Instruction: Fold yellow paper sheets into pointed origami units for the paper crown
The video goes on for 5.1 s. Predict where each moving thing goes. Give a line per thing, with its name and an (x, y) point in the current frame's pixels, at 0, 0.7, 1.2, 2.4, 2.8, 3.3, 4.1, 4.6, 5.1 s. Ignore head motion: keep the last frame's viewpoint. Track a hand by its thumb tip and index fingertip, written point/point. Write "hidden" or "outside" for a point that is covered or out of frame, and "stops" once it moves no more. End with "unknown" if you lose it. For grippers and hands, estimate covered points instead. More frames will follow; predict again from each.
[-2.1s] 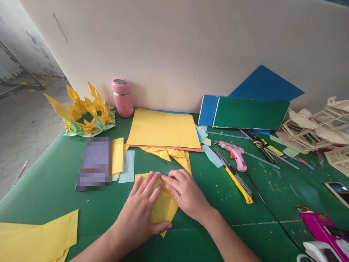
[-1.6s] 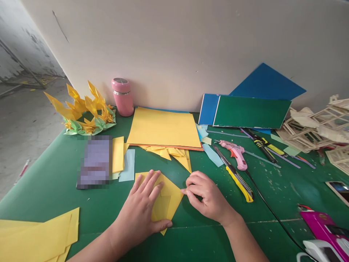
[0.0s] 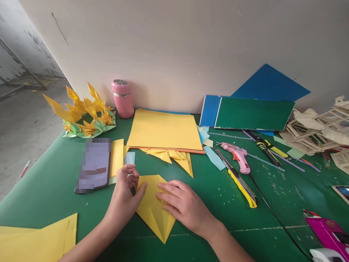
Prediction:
left hand: (143, 181)/(136, 170) (154, 201)/(165, 197) (157, 214)/(170, 199) (162, 209)/(165, 206) (165, 221)/(165, 208) (164, 231)/(167, 206) (166, 236)/(168, 212) stops
right hand: (163, 203)/(154, 197) (164, 204)/(159, 198) (167, 203)/(158, 199) (167, 199)/(159, 199) (167, 188)/(154, 181) (164, 188)/(150, 183) (157, 198)/(140, 205) (155, 199)/(137, 207) (152, 201)/(137, 210)

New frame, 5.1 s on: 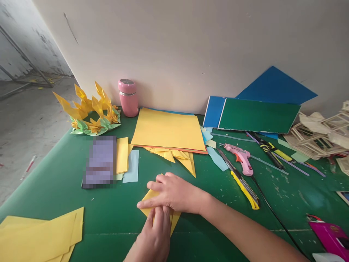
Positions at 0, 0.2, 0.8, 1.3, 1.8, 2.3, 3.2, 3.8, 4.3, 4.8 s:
left hand: (169, 235)/(170, 212) (168, 234)/(170, 211) (167, 227)/(169, 212) (164, 210)/(167, 201) (159, 202)/(158, 204) (156, 205)/(163, 199) (151, 209)/(164, 195) (158, 197)/(163, 201) (159, 197)/(164, 201) (168, 217)/(172, 218)
right hand: (155, 198)/(140, 206) (156, 197)/(141, 204) (176, 177)/(159, 170) (172, 190)/(162, 179) (167, 195)/(161, 181) (169, 192)/(162, 178) (168, 184)/(159, 173) (166, 201)/(167, 178) (174, 185)/(171, 178) (173, 183)/(166, 178)

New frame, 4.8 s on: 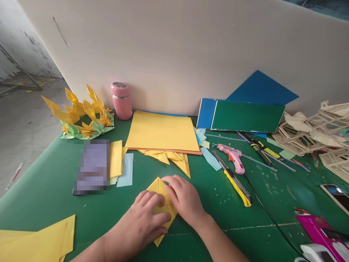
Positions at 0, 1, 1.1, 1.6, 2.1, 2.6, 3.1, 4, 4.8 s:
left hand: (164, 220)/(168, 221) (161, 220)/(165, 187) (161, 219)/(165, 187) (162, 220)/(164, 189) (160, 219)/(164, 189) (162, 221)/(165, 180) (162, 221)/(166, 183) (161, 220)/(167, 184) (165, 219)/(167, 186)
right hand: (168, 186)/(162, 181) (176, 177)/(169, 178) (177, 178)/(169, 181) (174, 183)/(167, 187) (173, 184)/(167, 188) (173, 184)/(167, 188) (173, 184)/(166, 189) (176, 183)/(160, 176) (173, 184)/(155, 174)

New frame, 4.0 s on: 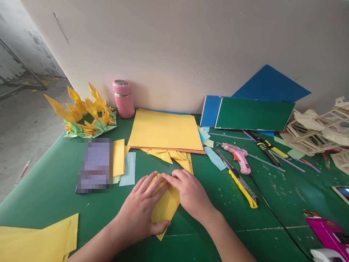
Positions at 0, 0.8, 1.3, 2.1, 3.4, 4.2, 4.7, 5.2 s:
left hand: (164, 219)/(170, 183) (168, 219)/(170, 186) (166, 219)/(170, 183) (166, 219)/(168, 182) (167, 218)/(165, 185) (153, 190)/(154, 185) (153, 195)/(155, 184) (141, 176)/(142, 179)
right hand: (179, 182)/(163, 176) (176, 183)/(158, 172) (174, 182)/(159, 174) (184, 181)/(175, 178) (171, 187)/(163, 188) (172, 187)/(161, 182) (173, 189)/(160, 174) (172, 189)/(157, 179)

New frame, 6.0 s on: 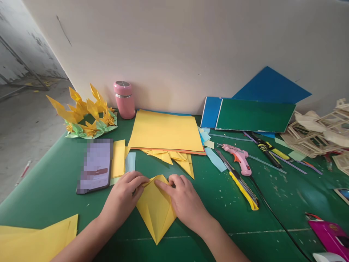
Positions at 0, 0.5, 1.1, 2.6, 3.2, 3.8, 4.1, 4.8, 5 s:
left hand: (144, 181)/(148, 183) (143, 181)/(148, 185) (144, 185)/(153, 187) (145, 187)/(156, 185) (145, 185)/(151, 189) (136, 187)/(143, 193) (146, 185)/(144, 182) (147, 190)/(155, 192) (152, 196)/(157, 193)

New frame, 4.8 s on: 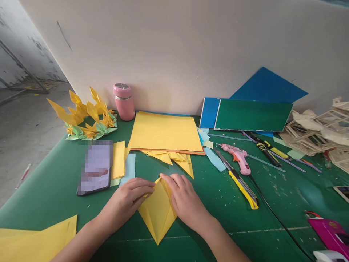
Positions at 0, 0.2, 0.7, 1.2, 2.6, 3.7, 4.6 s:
yellow kite-shaped origami paper: (158, 207) (158, 208) (160, 207) (160, 207) (170, 217) (169, 225) (169, 218)
left hand: (147, 191)/(155, 193) (152, 197)/(157, 194) (150, 206)/(152, 196) (149, 188)/(151, 181) (167, 190)/(158, 197) (167, 193)/(162, 201) (156, 195)/(155, 199)
right hand: (174, 190)/(159, 176) (173, 190)/(159, 179) (171, 186)/(163, 175) (170, 186)/(163, 180) (168, 182)/(169, 187) (166, 189)/(168, 196) (169, 184)/(174, 190)

